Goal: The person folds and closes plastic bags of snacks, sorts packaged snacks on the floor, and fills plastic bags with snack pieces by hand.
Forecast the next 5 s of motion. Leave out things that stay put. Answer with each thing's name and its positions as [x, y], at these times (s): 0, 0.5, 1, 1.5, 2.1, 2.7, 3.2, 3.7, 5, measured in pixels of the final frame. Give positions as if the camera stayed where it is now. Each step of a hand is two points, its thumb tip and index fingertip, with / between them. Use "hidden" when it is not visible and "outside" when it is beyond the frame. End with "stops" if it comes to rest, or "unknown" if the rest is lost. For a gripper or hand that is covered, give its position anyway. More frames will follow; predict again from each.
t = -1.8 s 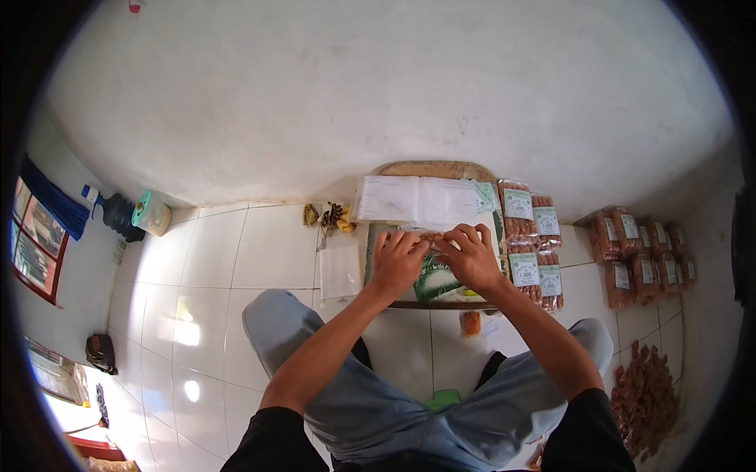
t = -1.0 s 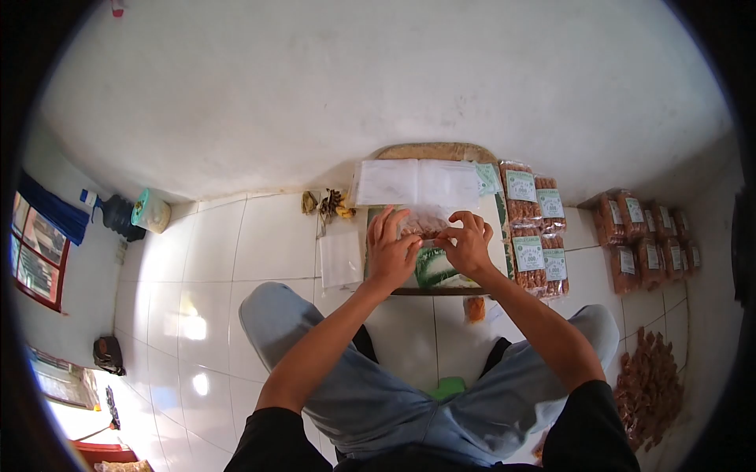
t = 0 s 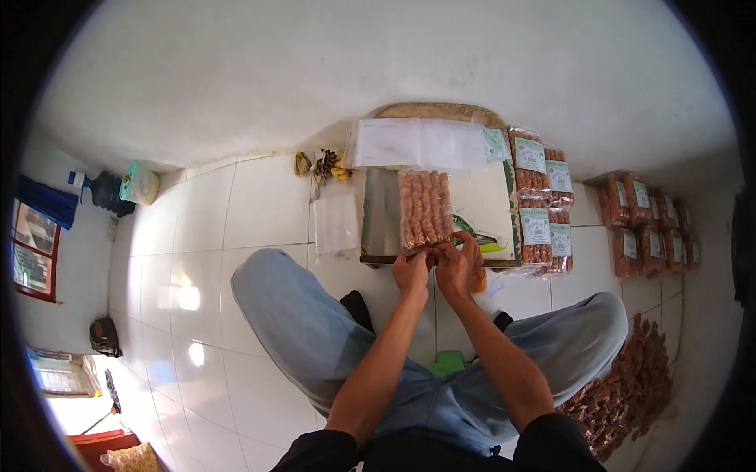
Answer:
lime green stapler: [489, 245] [489, 245] [489, 245] [489, 245] [477, 247] [461, 280] [441, 283] [441, 282] [449, 277]
left hand: [424, 245]/[420, 245] [429, 254]/[427, 252] [430, 260]/[428, 256] [432, 259]/[425, 261] [431, 263]/[425, 266] [437, 263]/[431, 266] [435, 265]/[431, 266] [433, 265]/[429, 267] [429, 261]/[428, 261]
right hand: [437, 252]/[441, 248] [441, 255]/[445, 257] [445, 257]/[447, 256] [445, 258]/[445, 259] [484, 254]/[488, 227] [470, 267]/[462, 275] [452, 267]/[444, 275] [451, 263]/[441, 272] [457, 263]/[448, 270]

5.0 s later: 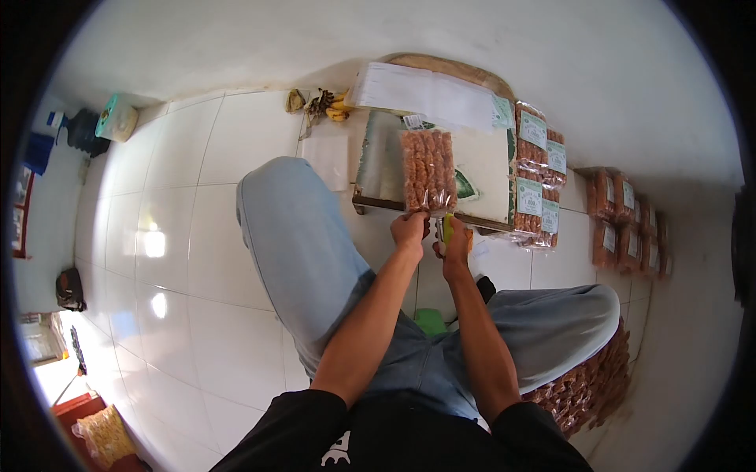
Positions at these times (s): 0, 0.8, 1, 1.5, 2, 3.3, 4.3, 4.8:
large labeled bag of snacks: [429, 171] [457, 174] [461, 174] [505, 195] [545, 199] [596, 190] [574, 144] [583, 139]
lime green stapler: [446, 229] [473, 186] [471, 181] [479, 187] stops
left hand: [425, 211]/[424, 211] [426, 214]/[405, 211] [418, 214]/[397, 211] [402, 200]/[394, 203] [410, 113]/[385, 111] [499, 184]/[473, 167] [445, 204]/[433, 178] [447, 224]/[433, 201]
right hand: [454, 216]/[442, 223] [470, 185]/[487, 176] [469, 187]/[485, 172] [450, 194]/[456, 163] [440, 195]/[440, 175] [561, 210]/[562, 209] [567, 172]/[570, 176] [554, 160]/[558, 162]

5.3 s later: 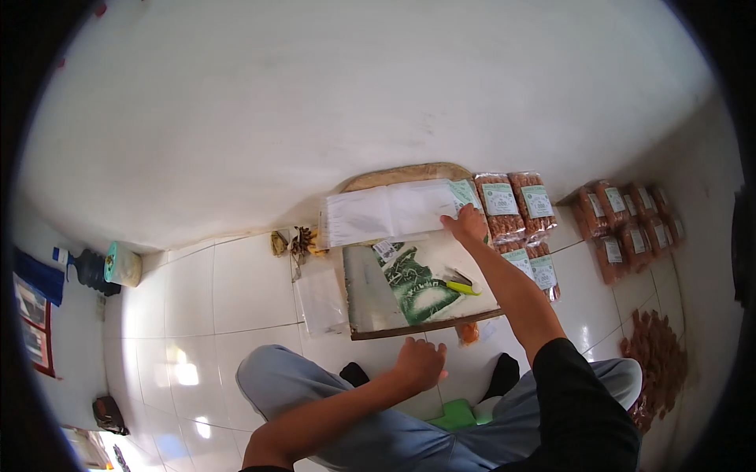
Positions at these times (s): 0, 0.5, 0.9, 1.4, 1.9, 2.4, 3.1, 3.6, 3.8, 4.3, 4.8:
empty clear plastic bag: [396, 210] [398, 211] [398, 203] [445, 241] [429, 238] [397, 237] [404, 231] [388, 241] [390, 236] [408, 271] [417, 278]
left hand: [443, 373]/[435, 350] [444, 370]/[436, 344] [439, 330]/[420, 299] [371, 259]/[375, 273] [349, 261]/[355, 261] [315, 255]/[329, 281] [345, 263]/[333, 252] [404, 263]/[386, 237] [410, 265]/[397, 243] [446, 289]/[439, 276] [455, 296]/[446, 292]
right hand: [443, 217]/[462, 211] [462, 205]/[468, 202] [465, 188]/[462, 178] [550, 209]/[526, 181] [528, 213]/[516, 201] [490, 238]/[495, 233] [505, 245]/[491, 227] [442, 302]/[423, 281] [453, 291]/[438, 262] [439, 258]/[429, 254] [428, 258]/[414, 255]

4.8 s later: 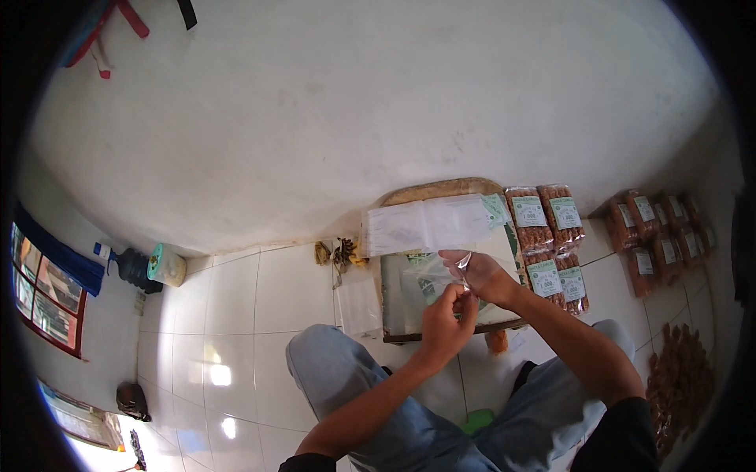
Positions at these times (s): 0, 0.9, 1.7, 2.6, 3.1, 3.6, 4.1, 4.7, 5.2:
empty clear plastic bag: [439, 277] [490, 297] [481, 294] [444, 289] [443, 299] [446, 289] stops
heap of small snack packets: [678, 383] [678, 383] [678, 383] [678, 383] [678, 383] [678, 383] [678, 383] [678, 383] [684, 428]
left hand: [475, 297]/[467, 293] [524, 364]/[521, 356] [411, 247]/[421, 252] [366, 251]/[371, 268] [397, 277]/[374, 280] [465, 288]/[438, 261] [542, 346]/[539, 316] [556, 397]/[557, 377] outside
right hand: [452, 261]/[441, 261] [449, 261]/[449, 249] [455, 279]/[443, 240] [520, 263]/[496, 270] [505, 303]/[500, 302] [608, 330]/[608, 332] [655, 399]/[656, 398] outside [651, 461]/[644, 471]

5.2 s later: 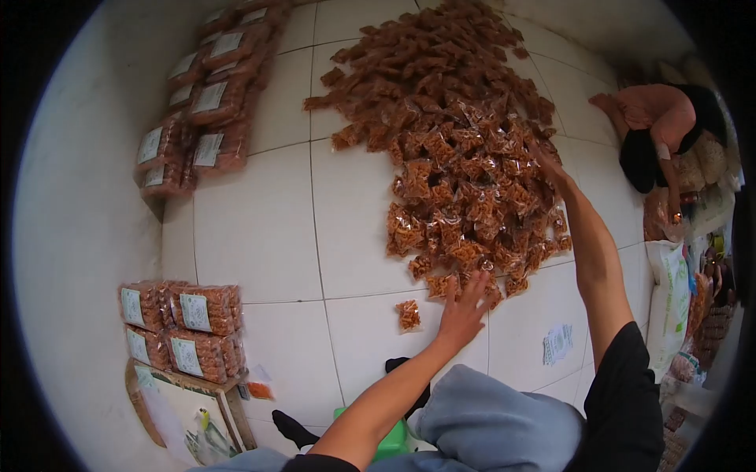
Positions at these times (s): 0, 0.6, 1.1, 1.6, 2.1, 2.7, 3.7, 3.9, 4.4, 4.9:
heap of small snack packets: [463, 183] [433, 195] [371, 207] [379, 214] [371, 225] [341, 233] [290, 264] [306, 254] [309, 246] [302, 255]
left hand: [484, 325]/[497, 291] [429, 315]/[427, 280] [356, 329]/[347, 295] [378, 351]/[353, 323] [365, 359]/[352, 337] [445, 360]/[444, 331] [371, 348]/[362, 331] [452, 352]/[455, 334] [392, 326]/[395, 305] [367, 343]/[353, 324]
right hand: [529, 144]/[542, 146] [480, 164]/[498, 165] [406, 182]/[434, 181] [533, 232]/[550, 219] [446, 239]/[472, 222] [523, 265]/[544, 251] [387, 315]/[389, 291] [453, 219]/[462, 201] [421, 205]/[444, 192] [418, 242]/[427, 225]

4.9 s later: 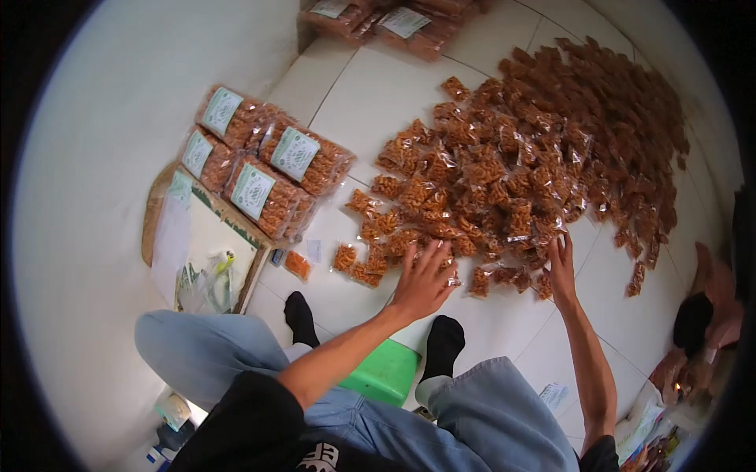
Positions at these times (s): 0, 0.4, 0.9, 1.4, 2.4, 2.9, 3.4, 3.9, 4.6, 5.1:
heap of small snack packets: [490, 183] [488, 187] [484, 180] [470, 178] [451, 189] [426, 223] [373, 215] stops
left hand: [453, 290]/[454, 266] [386, 265]/[345, 264] [387, 241]/[360, 249] [378, 256]/[360, 247] [350, 253]/[331, 243] [345, 287]/[341, 270] [310, 290]/[305, 262] [301, 306]/[298, 288] [276, 306]/[284, 302] [283, 305]/[294, 300]
right hand: [555, 241]/[560, 231] [556, 275]/[561, 274] [490, 233]/[502, 227] [532, 241]/[530, 230] [445, 269]/[463, 246] [412, 310]/[397, 292] [414, 268]/[416, 246] [370, 217]/[370, 190] [329, 227]/[326, 211] [327, 221]/[330, 206]

